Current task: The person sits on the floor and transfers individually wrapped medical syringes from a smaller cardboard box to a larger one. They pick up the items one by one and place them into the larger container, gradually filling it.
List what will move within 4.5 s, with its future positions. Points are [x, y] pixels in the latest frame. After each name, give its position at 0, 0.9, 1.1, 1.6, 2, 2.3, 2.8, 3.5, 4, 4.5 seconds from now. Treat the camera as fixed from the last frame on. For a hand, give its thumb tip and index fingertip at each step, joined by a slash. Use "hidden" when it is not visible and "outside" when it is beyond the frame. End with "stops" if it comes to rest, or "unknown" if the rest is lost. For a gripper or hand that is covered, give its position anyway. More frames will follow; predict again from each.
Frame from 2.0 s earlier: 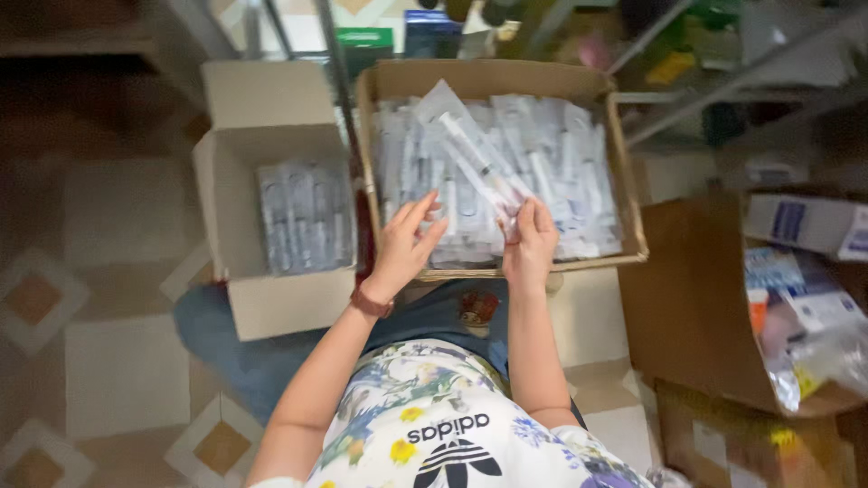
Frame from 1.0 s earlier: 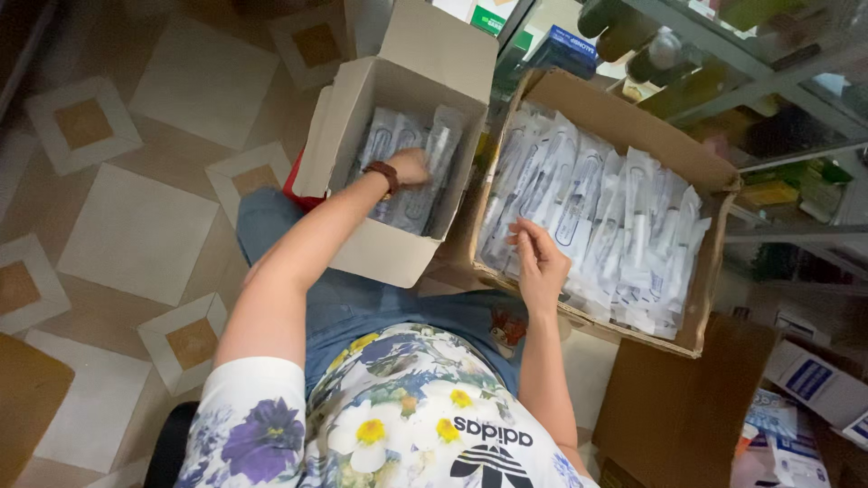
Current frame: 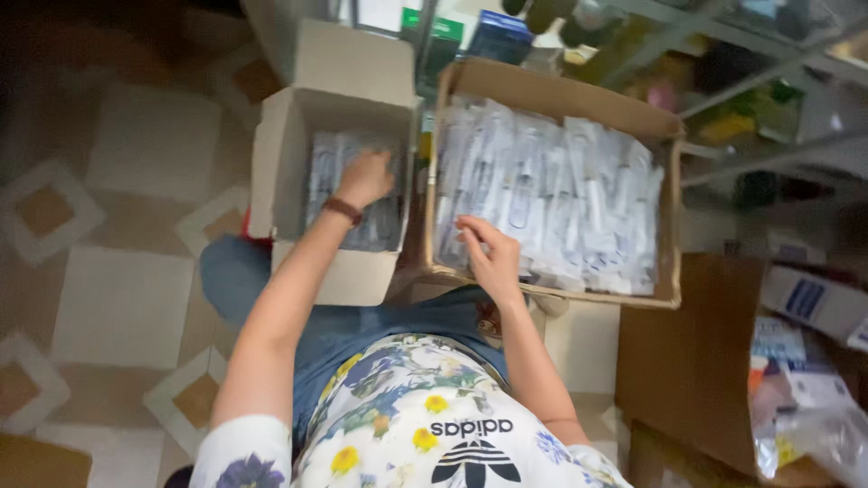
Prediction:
wrapped syringe: hidden [599, 173] [603, 171] [614, 166] [615, 159] [465, 252] [478, 235] [358, 171] [378, 190] [375, 191]
left hand: [388, 170]/[388, 155] [502, 229]/[511, 209] [502, 229]/[511, 212] [501, 228]/[510, 214] [499, 224]/[506, 212] [471, 213]/[495, 215] [463, 233]/[471, 193] [369, 163]/[373, 154] [375, 191]/[381, 171] [379, 202]/[382, 183]
right hand: [467, 229]/[462, 218] [572, 220]/[613, 206] [573, 222]/[604, 214] [609, 220]/[604, 209] [565, 226]/[578, 203] [522, 231]/[523, 205] [507, 219]/[530, 182] [495, 215]/[495, 198] [491, 218]/[492, 201] [494, 222]/[494, 208]

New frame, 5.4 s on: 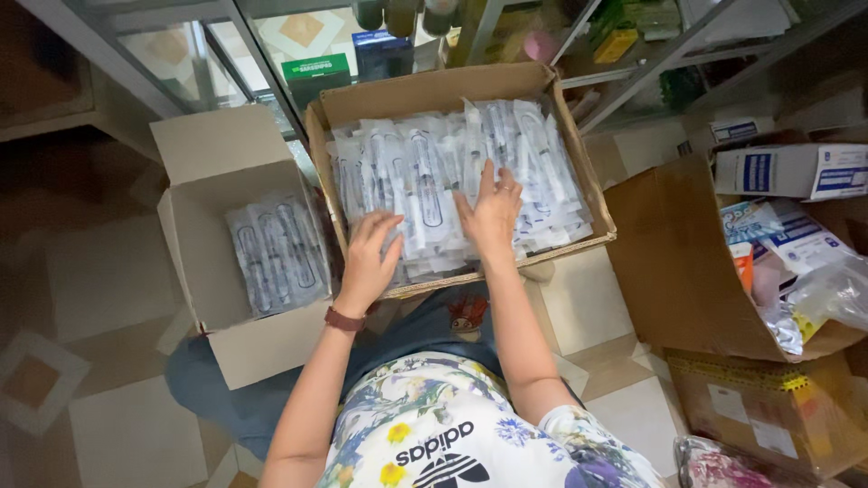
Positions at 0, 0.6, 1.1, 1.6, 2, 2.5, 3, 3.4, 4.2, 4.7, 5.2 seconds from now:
wrapped syringe: [477, 152] [449, 154] [315, 220] [250, 239] [278, 249] stops
wrapped syringe: hidden hidden hidden hidden hidden hidden hidden hidden [525, 143] [536, 140] [546, 113]
left hand: [400, 238]/[399, 219] [396, 235]/[392, 215] [307, 220]/[315, 214] [248, 223]/[243, 227] [269, 239]/[262, 237] [270, 232]/[263, 226] [271, 230]/[264, 229] [273, 249]/[270, 233] [407, 234]/[409, 218] stops
right hand: [459, 194]/[490, 160] [491, 195]/[489, 171] [385, 257]/[369, 234] [375, 249]/[365, 240] [376, 250]/[366, 242] [374, 252]/[363, 245] [374, 250]/[363, 244] [375, 249]/[365, 242] [490, 184]/[496, 166] [538, 194]/[556, 162] [532, 172]/[538, 158]

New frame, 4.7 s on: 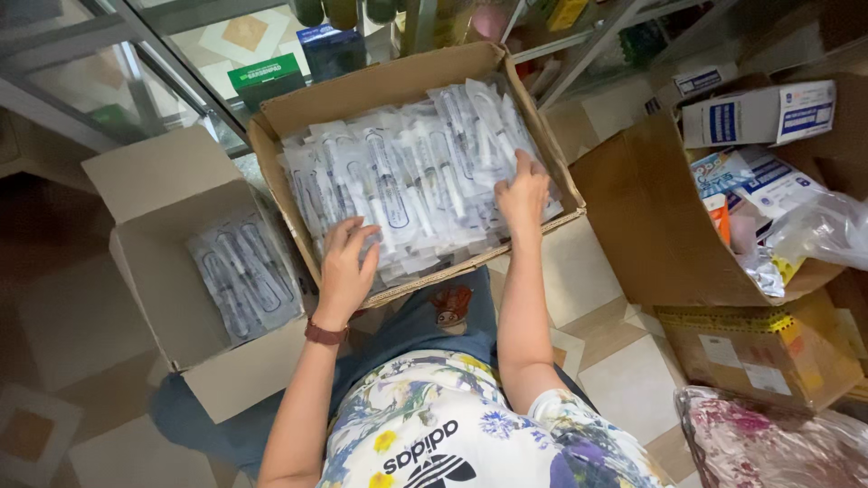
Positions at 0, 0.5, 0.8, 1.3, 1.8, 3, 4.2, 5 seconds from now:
wrapped syringe: [496, 129] [500, 101] [377, 146] [286, 260] [221, 240] [233, 277] [234, 270] [231, 282]
left hand: [376, 247]/[375, 230] [373, 246]/[374, 228] [355, 243]/[354, 220] [314, 271]/[311, 266] [232, 258]/[219, 251] [256, 260]/[242, 253] [279, 265]/[279, 259] [364, 252]/[358, 233]
right hand: [505, 183]/[519, 148] [494, 163]/[500, 148] [424, 190]/[410, 177] [367, 236]/[360, 232] [365, 214]/[357, 204] [361, 230]/[356, 223] [369, 219]/[364, 211] [477, 172]/[487, 150]

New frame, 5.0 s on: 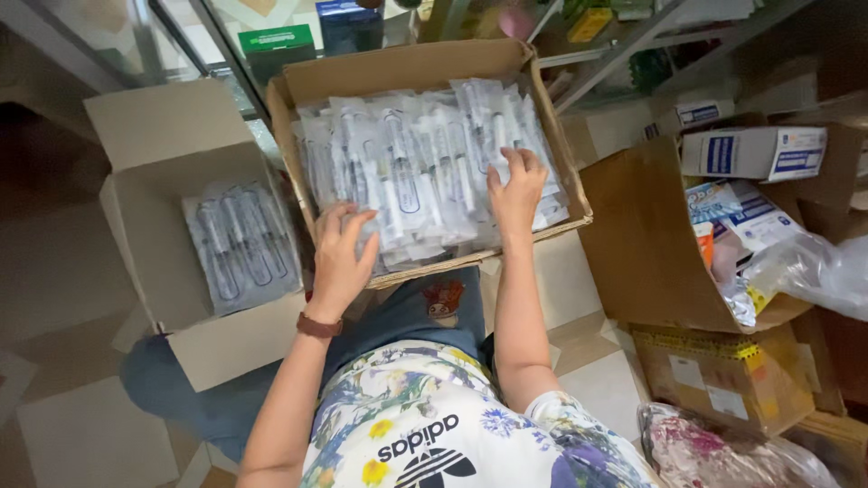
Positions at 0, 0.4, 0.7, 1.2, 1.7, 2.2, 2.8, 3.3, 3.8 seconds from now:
wrapped syringe: [499, 131] [499, 131] [508, 135] [337, 194] [282, 232] [184, 231] [198, 253] stops
left hand: [371, 235]/[367, 214] [378, 239]/[377, 222] [373, 239]/[373, 223] [332, 250]/[332, 231] [269, 246]/[258, 227] [184, 244]/[175, 233] [188, 230]/[177, 217] [197, 230]/[198, 231] [217, 250]/[213, 246]
right hand: [489, 169]/[502, 149] [490, 171]/[508, 136] [503, 166]/[518, 137] [414, 212]/[409, 185] [358, 241]/[342, 203] [354, 226]/[345, 217] [343, 233]/[335, 219] stops

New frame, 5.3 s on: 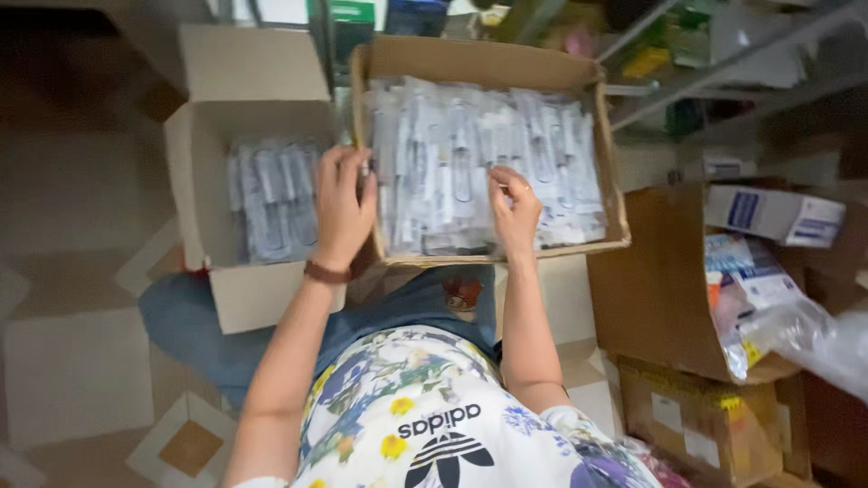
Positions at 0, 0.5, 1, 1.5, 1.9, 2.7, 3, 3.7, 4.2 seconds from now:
wrapped syringe: [538, 144] [553, 142] [558, 141] [418, 154] [333, 168] [336, 192] [341, 189] [335, 190] [341, 193]
left hand: [374, 181]/[369, 157] [427, 218]/[433, 202] [424, 218]/[429, 206] [423, 217]/[413, 192] [358, 190]/[360, 173] [341, 200]/[338, 198] [340, 202]/[341, 201] [320, 177]/[314, 177] [339, 186]/[334, 185]
right hand: [495, 182]/[493, 172] [528, 168]/[547, 161] [555, 154]/[555, 153] [458, 199]/[459, 201] [429, 213]/[425, 209] [421, 222]/[414, 219] stops

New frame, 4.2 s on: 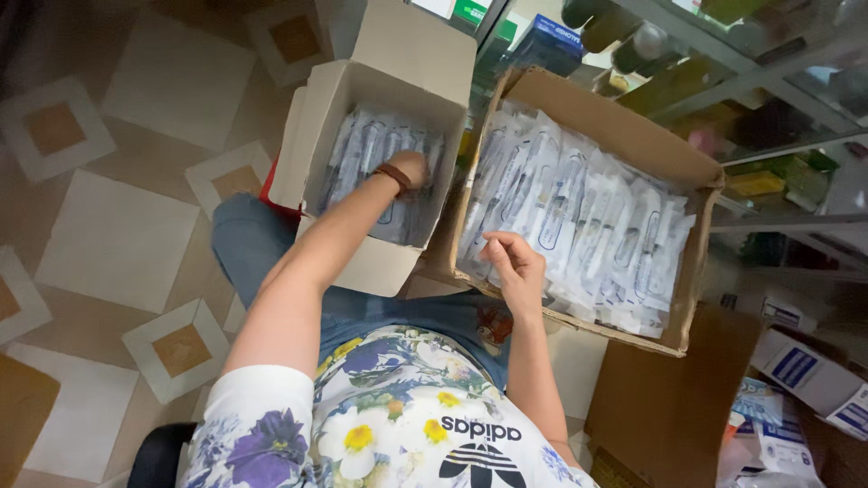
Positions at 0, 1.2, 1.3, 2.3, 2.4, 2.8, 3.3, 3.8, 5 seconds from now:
wrapped syringe: [422, 182] [423, 181] [421, 181] [426, 146] [419, 166] [414, 186] [414, 186] [439, 191] [439, 191]
left hand: [422, 175]/[417, 172] [420, 177]/[412, 174] [418, 175]/[413, 171] [392, 137]/[414, 131] [398, 145]/[416, 149] [414, 194]/[429, 185] [405, 211]/[406, 206] [506, 219]/[515, 192] [513, 229]/[521, 207]
right hand: [492, 243]/[486, 238] [491, 242]/[485, 236] [490, 241]/[485, 236] [494, 244]/[488, 238] [493, 244]/[487, 238] [493, 244]/[488, 239] [490, 241]/[485, 235] [561, 238]/[572, 228] [628, 260]/[630, 240]

